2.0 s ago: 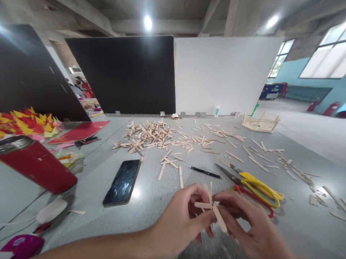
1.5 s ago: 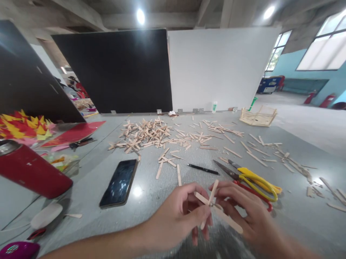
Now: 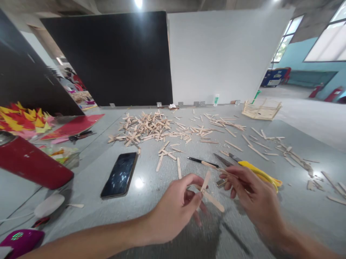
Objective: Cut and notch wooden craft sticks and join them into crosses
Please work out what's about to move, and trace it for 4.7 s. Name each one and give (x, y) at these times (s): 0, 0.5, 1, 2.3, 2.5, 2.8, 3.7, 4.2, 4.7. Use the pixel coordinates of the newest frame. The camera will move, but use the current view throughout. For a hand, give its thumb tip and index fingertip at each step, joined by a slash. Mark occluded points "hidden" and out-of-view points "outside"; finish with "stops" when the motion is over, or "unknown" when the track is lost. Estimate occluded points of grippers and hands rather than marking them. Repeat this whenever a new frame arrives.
wooden craft stick cross: (205, 192) (211, 202) (212, 202) (210, 195) (212, 201) (209, 197) (211, 203) (206, 199) (210, 194)
notched wooden craft stick: (216, 169) (211, 182) (217, 180) (206, 188) (224, 178) (224, 181) (213, 197) (205, 194) (210, 195)
left hand: (209, 192)/(208, 191) (218, 202)/(214, 200) (218, 199)/(214, 201) (209, 199)/(203, 178) (213, 202)/(205, 178) (207, 198)/(211, 195) (209, 193)/(198, 177) (216, 195)/(215, 214) (220, 200)/(213, 208)
right hand: (228, 175)/(225, 173) (226, 188)/(220, 185) (229, 187)/(223, 183) (222, 195)/(217, 193) (235, 183)/(231, 180) (237, 174)/(232, 178) (215, 194)/(216, 203) (215, 194)/(213, 204) (211, 196)/(216, 207)

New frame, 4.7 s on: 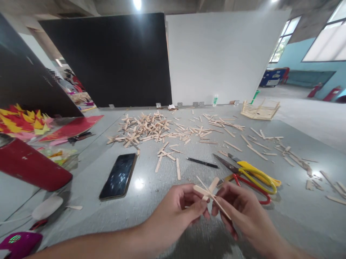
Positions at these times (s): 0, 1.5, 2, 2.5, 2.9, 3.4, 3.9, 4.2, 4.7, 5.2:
wooden craft stick cross: (208, 194) (212, 199) (204, 201) (204, 195) (204, 198) (201, 201) (198, 201) (199, 195) stops
notched wooden craft stick: (208, 195) (214, 200) (205, 202) (207, 198) (208, 201) (205, 203) (203, 202) (202, 195) stops
left hand: (218, 200)/(211, 209) (219, 206)/(208, 199) (219, 206)/(209, 204) (209, 192)/(206, 195) (206, 185)/(202, 190) (202, 185)/(202, 198) (198, 182)/(201, 195) (200, 184)/(205, 188) (213, 202)/(211, 182) (212, 204)/(211, 181)
right hand: (209, 197)/(214, 207) (212, 200)/(213, 210) (206, 205)/(205, 209) (204, 194)/(203, 203) (205, 193)/(205, 204) (202, 194)/(203, 206) (200, 194)/(203, 208) (202, 189)/(205, 205) (199, 192)/(208, 210) (204, 193)/(206, 207)

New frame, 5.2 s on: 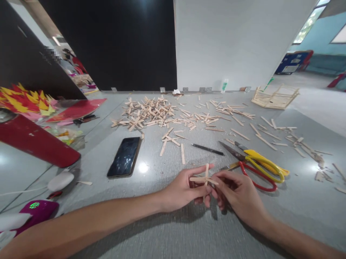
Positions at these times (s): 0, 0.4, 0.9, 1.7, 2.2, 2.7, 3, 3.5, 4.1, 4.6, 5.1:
wooden craft stick cross: (207, 180) (207, 179) (206, 178) (206, 178) (207, 180) (209, 176) (208, 176) (211, 171) (210, 175) (209, 177) (208, 180)
notched wooden craft stick: (205, 180) (206, 178) (205, 177) (205, 177) (206, 179) (207, 176) (209, 178) (214, 172) (212, 176) (207, 176) (207, 180)
left hand: (218, 188)/(217, 167) (217, 186)/(221, 172) (216, 185)/(219, 174) (217, 187)/(224, 178) (218, 191)/(226, 179) (216, 185)/(214, 174) (218, 186)/(215, 173) (215, 182)/(203, 169) (219, 188)/(217, 176) (218, 191)/(212, 179) (214, 179)/(210, 181)
right hand: (210, 177)/(211, 190) (211, 174)/(214, 189) (212, 172)/(212, 183) (208, 175)/(208, 183) (213, 178)/(210, 186) (213, 171)/(214, 184) (211, 174)/(209, 182) (212, 170)/(217, 183) (213, 173)/(211, 179) (211, 178)/(208, 183) (208, 180)/(208, 188)

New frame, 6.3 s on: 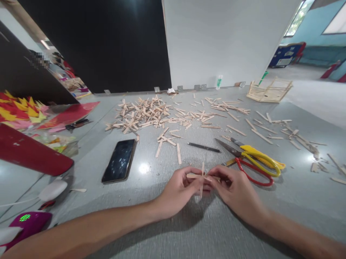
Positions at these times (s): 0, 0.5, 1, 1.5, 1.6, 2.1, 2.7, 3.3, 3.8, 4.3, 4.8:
notched wooden craft stick: (202, 178) (203, 176) (203, 176) (202, 176) (201, 176) (200, 177) (203, 173) (203, 176) (200, 178) (199, 179) (206, 187)
left hand: (210, 178)/(204, 178) (213, 187)/(210, 176) (211, 188)/(205, 175) (212, 190)/(204, 175) (212, 190)/(205, 175) (213, 188)/(209, 181) (210, 192)/(205, 173) (211, 192)/(206, 177) (213, 190)/(208, 179) (213, 192)/(208, 178) (205, 177)/(205, 178)

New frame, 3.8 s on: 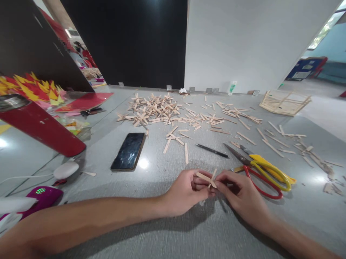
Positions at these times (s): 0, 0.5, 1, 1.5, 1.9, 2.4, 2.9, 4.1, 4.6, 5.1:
wooden craft stick cross: (211, 181) (210, 183) (211, 184) (213, 185) (212, 188) (209, 185) (214, 177) (209, 179) stops
notched wooden craft stick: (208, 180) (206, 181) (213, 190) (215, 192) (213, 194) (211, 190) (215, 177) (209, 179) (208, 179) (212, 179)
left hand: (221, 194)/(215, 182) (221, 196)/(215, 182) (214, 179)/(212, 181) (213, 182)/(218, 180) (215, 177)/(214, 185) (212, 172)/(216, 179) (215, 178)/(222, 175) (223, 195)/(216, 182) (224, 198)/(216, 181) (225, 196)/(213, 181)
right hand: (214, 181)/(214, 190) (212, 183)/(214, 194) (214, 184)/(212, 192) (217, 184)/(214, 194) (213, 185)/(212, 195) (211, 182)/(211, 189) (216, 175)/(217, 184) (207, 184)/(210, 187) (208, 181)/(212, 190) (213, 175)/(214, 184)

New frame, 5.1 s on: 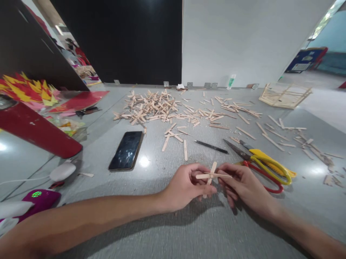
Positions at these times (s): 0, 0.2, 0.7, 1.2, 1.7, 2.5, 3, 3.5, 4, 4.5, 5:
wooden craft stick cross: (211, 176) (210, 176) (212, 171) (215, 168) (214, 173) (211, 169) (213, 170) (215, 170) (211, 165) (212, 168) (217, 169)
notched wooden craft stick: (212, 176) (215, 177) (216, 173) (218, 170) (217, 174) (212, 170) (213, 171) (213, 170) (216, 167) (214, 170) (217, 171)
left hand: (225, 193)/(213, 178) (226, 191)/(213, 179) (216, 175)/(214, 172) (213, 177)/(208, 166) (212, 183)/(209, 171) (222, 176)/(215, 177) (221, 177)/(213, 173) (220, 176)/(212, 168) (217, 171)/(210, 167) (221, 176)/(212, 167) (219, 174)/(213, 170)
right hand: (213, 172)/(214, 181) (214, 171)/(210, 170) (222, 179)/(216, 179) (225, 174)/(221, 175) (226, 177)/(220, 178) (220, 173)/(215, 181) (225, 175)/(218, 178) (227, 175)/(220, 174) (230, 174)/(224, 173) (230, 179)/(220, 174) (235, 175)/(228, 173)

